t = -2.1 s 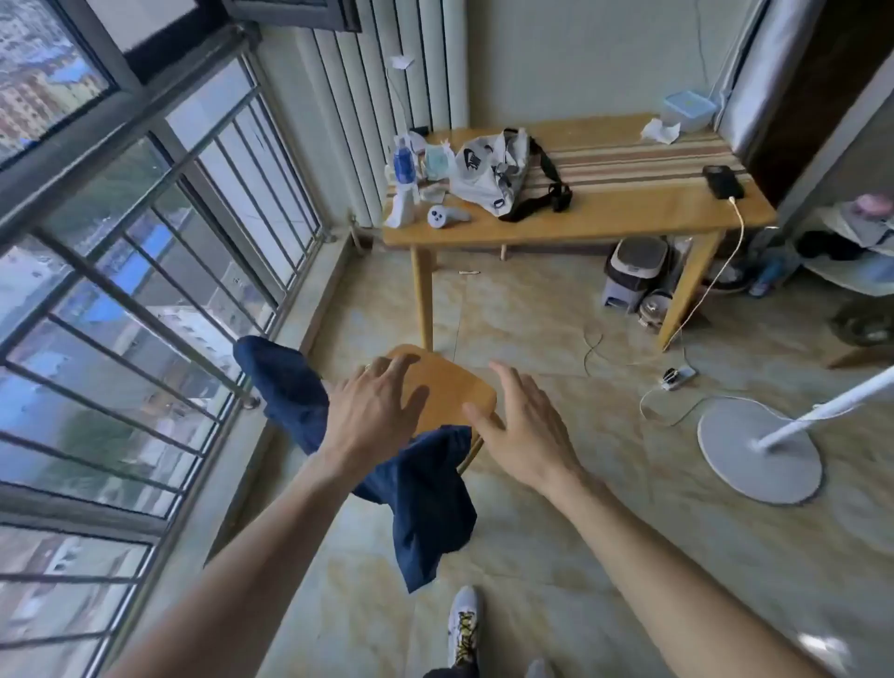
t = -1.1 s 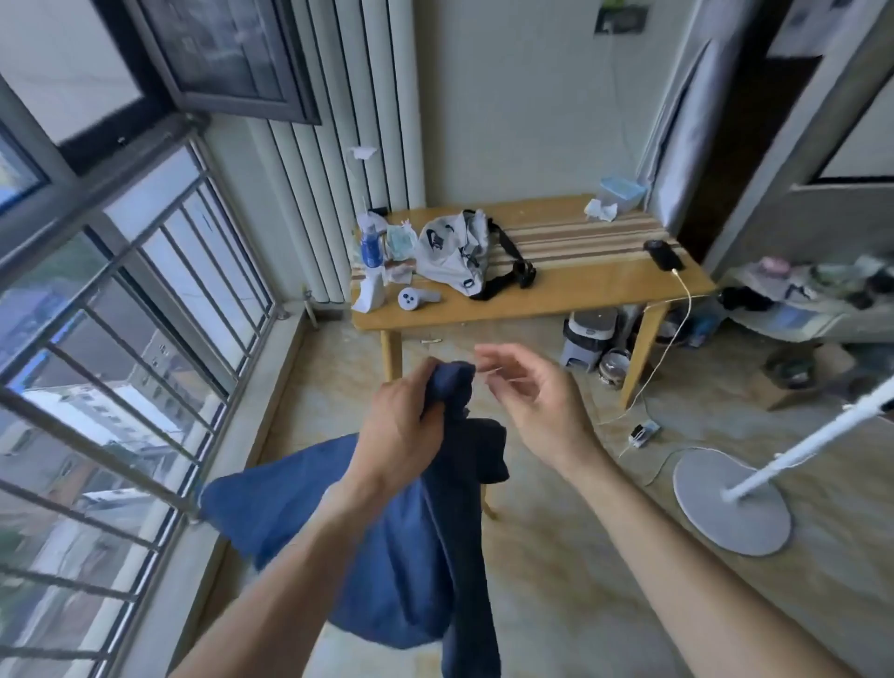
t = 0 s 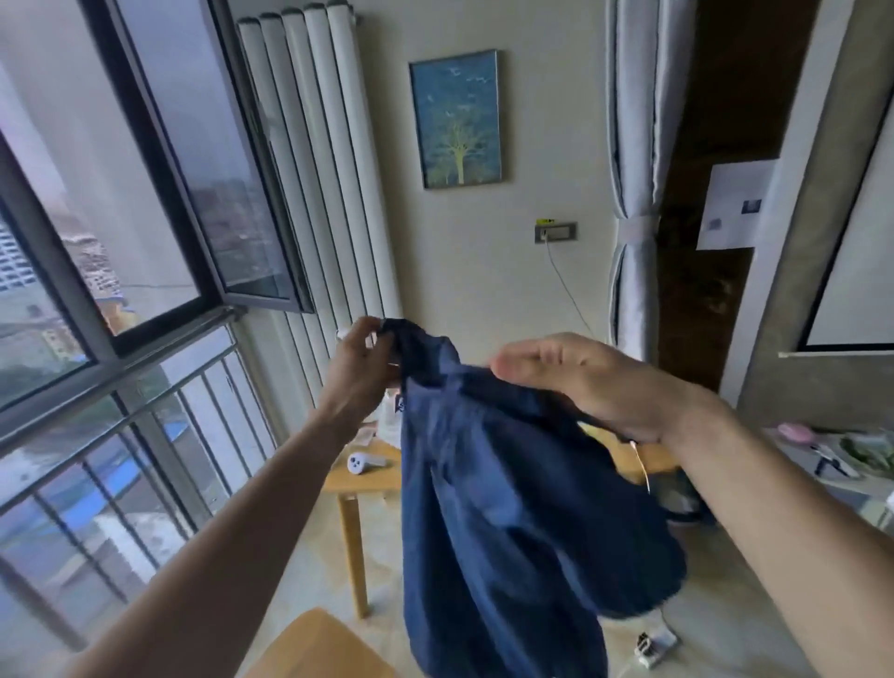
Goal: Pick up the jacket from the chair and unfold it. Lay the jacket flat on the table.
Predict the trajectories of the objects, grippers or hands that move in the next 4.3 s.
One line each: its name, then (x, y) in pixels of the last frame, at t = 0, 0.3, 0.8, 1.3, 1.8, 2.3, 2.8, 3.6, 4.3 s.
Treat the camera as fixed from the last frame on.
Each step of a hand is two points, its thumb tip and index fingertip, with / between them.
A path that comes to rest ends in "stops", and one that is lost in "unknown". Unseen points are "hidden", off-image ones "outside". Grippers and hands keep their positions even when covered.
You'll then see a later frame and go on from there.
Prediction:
navy blue jacket: (510, 510) (474, 444) (481, 371) (488, 319) (519, 297) (533, 296) (529, 317) (515, 419) (515, 418)
left hand: (387, 336)/(399, 340) (454, 297)/(473, 303) (497, 315)/(490, 290) (456, 331)/(447, 353) (509, 294)/(506, 292) (494, 282)/(489, 290) (475, 313)/(476, 317) (488, 416)/(484, 411) (474, 448)/(463, 438)
right hand: (496, 363)/(482, 394) (497, 399)/(504, 348) (506, 323)/(524, 288) (507, 251)/(504, 252) (549, 211)/(536, 219) (578, 256)/(575, 258) (560, 289)/(559, 297) (530, 415)/(533, 410) (566, 450)/(575, 444)

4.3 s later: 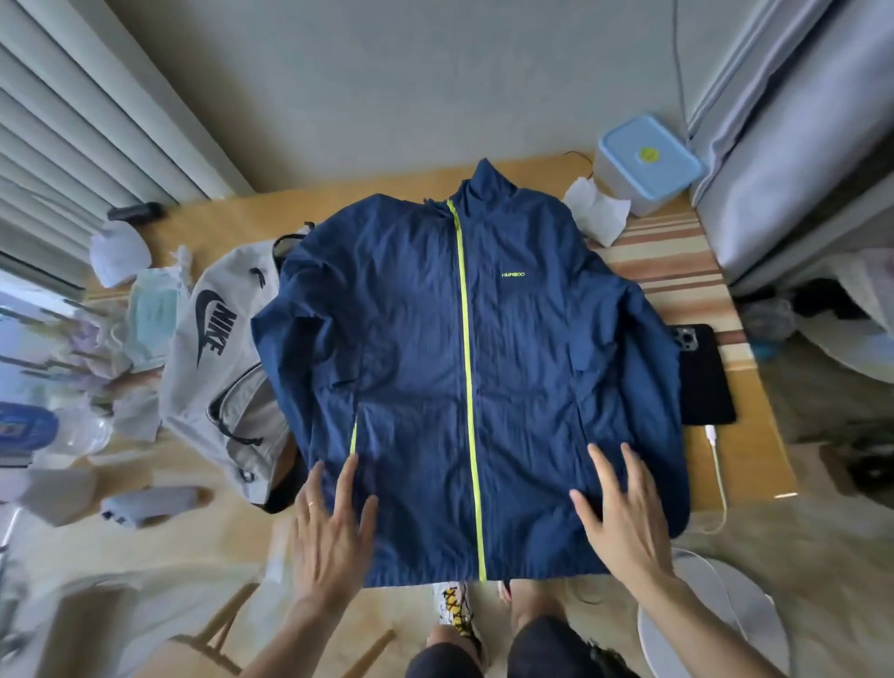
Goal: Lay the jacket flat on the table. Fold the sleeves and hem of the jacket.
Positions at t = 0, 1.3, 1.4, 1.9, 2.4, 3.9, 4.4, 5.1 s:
navy blue jacket: (468, 384) (467, 374) (471, 359) (465, 345) (464, 333) (463, 328) (465, 336) (454, 351)
left hand: (371, 501)/(348, 462) (274, 392)/(277, 386) (302, 357)/(321, 341) (313, 319)/(306, 320) (399, 227)/(400, 212) (437, 303)/(437, 303) (473, 379)/(475, 346) (571, 411)/(583, 374)
right hand: (576, 492)/(595, 455) (657, 346)/(653, 343) (637, 321)/(636, 319) (621, 319)/(623, 315) (494, 201)/(498, 193) (511, 312)/(526, 293) (533, 361)/(543, 344) (663, 475)/(687, 471)

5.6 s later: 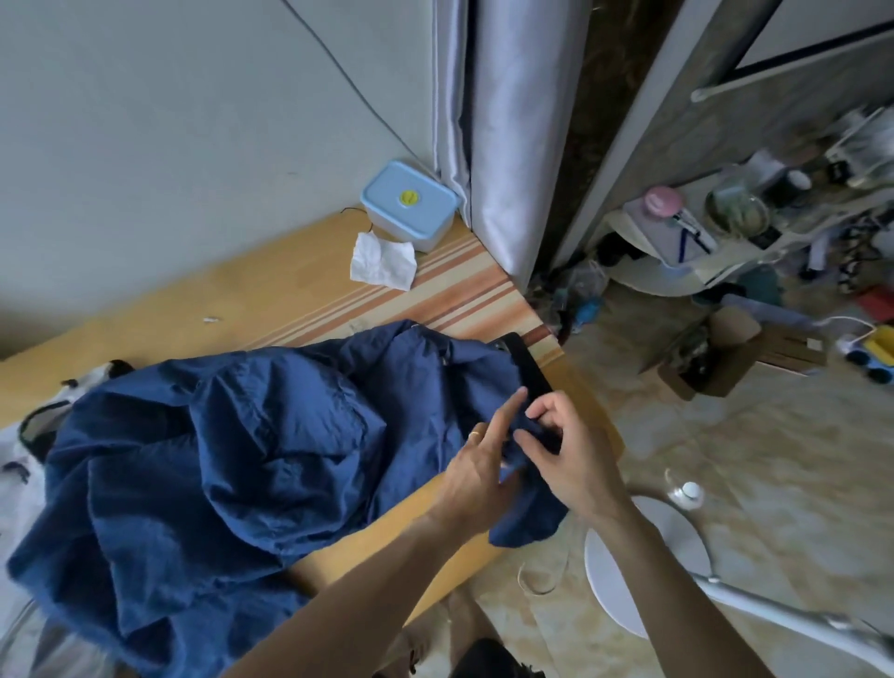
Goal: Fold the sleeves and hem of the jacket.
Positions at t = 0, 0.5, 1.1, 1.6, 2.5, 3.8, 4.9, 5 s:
navy blue jacket: (279, 468) (253, 466) (259, 439) (224, 464) (274, 462) (268, 452) (296, 453) (311, 460)
left hand: (517, 470)/(525, 396) (502, 345)/(504, 334) (96, 474)/(207, 466) (87, 506)/(90, 496) (95, 599)/(44, 616) (155, 495)/(170, 460) (142, 564)/(140, 546) (164, 567)/(160, 564)
right hand: (517, 438)/(532, 421) (624, 386)/(625, 372) (202, 491)/(178, 503) (412, 384)/(386, 381) (235, 603)/(265, 572) (366, 405)/(380, 402) (439, 413)/(444, 416) (454, 414)/(459, 417)

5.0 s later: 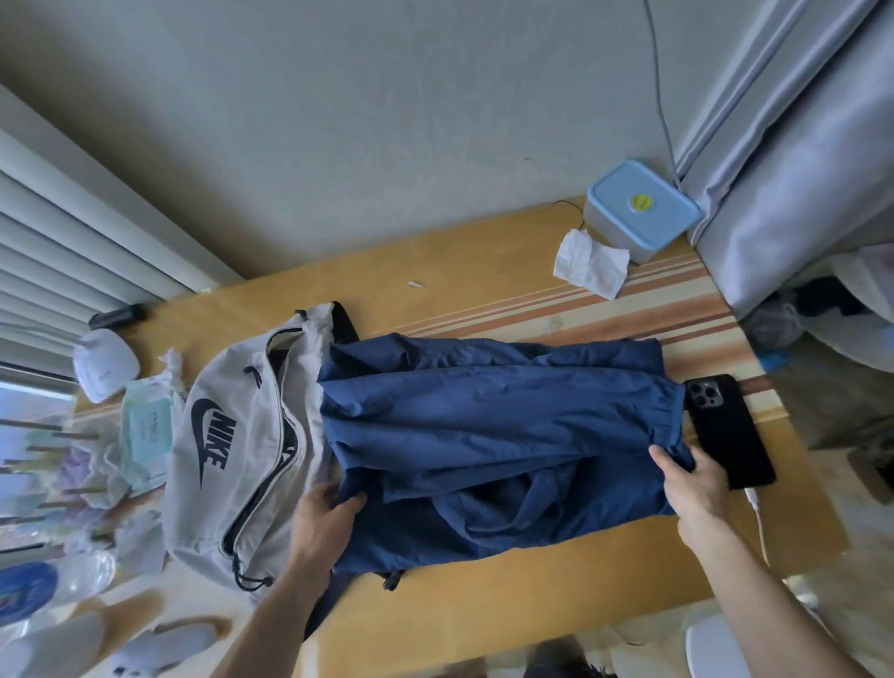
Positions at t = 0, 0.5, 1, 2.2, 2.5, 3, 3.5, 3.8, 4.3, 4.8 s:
navy blue jacket: (500, 447) (505, 451) (402, 436) (526, 473) (521, 465) (533, 390) (517, 385) (515, 382) (578, 364) (582, 377)
left hand: (363, 501)/(361, 496) (393, 525)/(383, 512) (343, 468)/(370, 482) (493, 542)/(475, 544) (483, 530)/(483, 529) (468, 374)/(473, 366) (501, 399)/(473, 367) (488, 378)/(438, 410) (611, 389)/(587, 362) (577, 404)/(578, 375)
right hand: (651, 447)/(654, 451) (634, 425)/(635, 404) (372, 494)/(365, 472) (609, 536)/(633, 488) (624, 533)/(556, 475) (579, 387)/(580, 406) (540, 393)/(547, 362) (540, 388)/(548, 357) (580, 354)/(581, 358) (587, 381)/(576, 356)

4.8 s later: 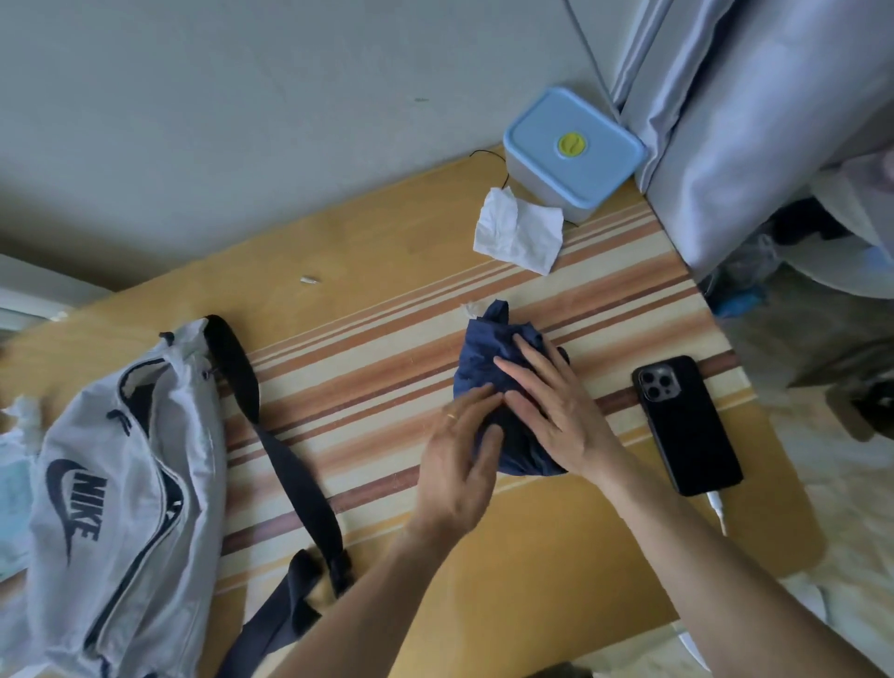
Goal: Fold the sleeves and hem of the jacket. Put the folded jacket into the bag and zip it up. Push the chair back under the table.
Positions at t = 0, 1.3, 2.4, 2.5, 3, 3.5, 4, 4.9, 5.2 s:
navy blue jacket: (506, 389) (128, 535) (99, 563) (99, 563) hidden hidden hidden hidden hidden
light grey Nike waist bag: (128, 510) (131, 513) (107, 533) (118, 528) (9, 584) (88, 556) (44, 601) outside outside
left hand: (496, 429)/(498, 388) (56, 613)/(83, 596) outside outside outside outside outside outside unknown
right hand: (511, 394)/(502, 357) (118, 547)/(126, 474) outside (131, 668)/(147, 657) outside (86, 338)/(74, 368) outside/(32, 614) outside unknown

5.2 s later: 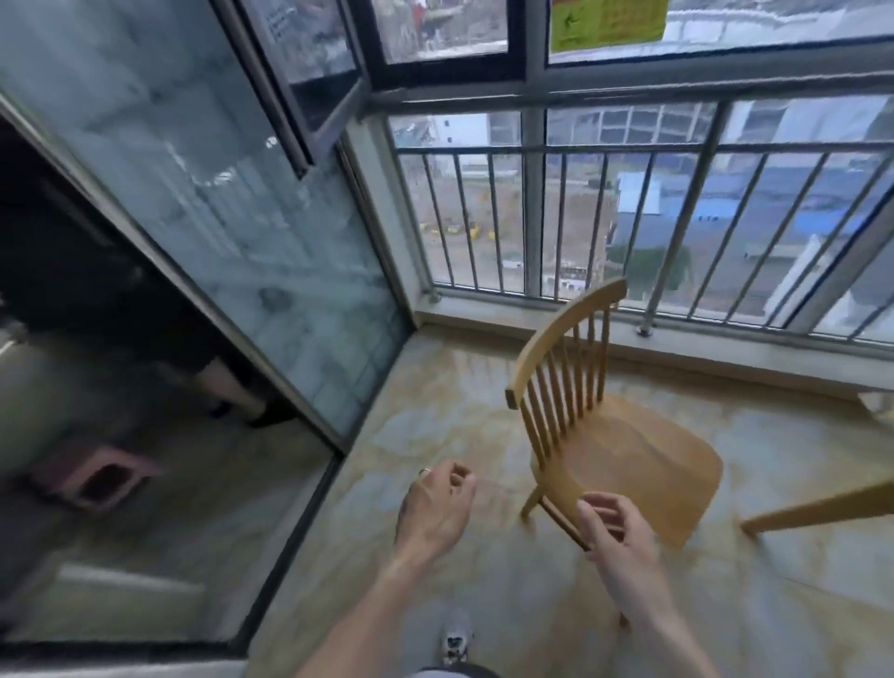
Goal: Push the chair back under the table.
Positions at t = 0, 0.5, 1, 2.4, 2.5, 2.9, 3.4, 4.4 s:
wooden chair: (608, 447) (608, 447) (605, 468) (609, 476) (623, 484) (676, 521) (792, 622) (826, 673)
left hand: (473, 473)/(469, 480) (433, 351)/(438, 351) (556, 299)/(564, 292) (615, 297)/(621, 295) (645, 302)/(653, 301) (841, 358)/(827, 359) outside outside
right hand: (576, 506)/(578, 505) (485, 400)/(510, 399) (521, 378)/(521, 401) (547, 372)/(553, 379) (578, 384)/(584, 391) (795, 482)/(770, 502) outside outside

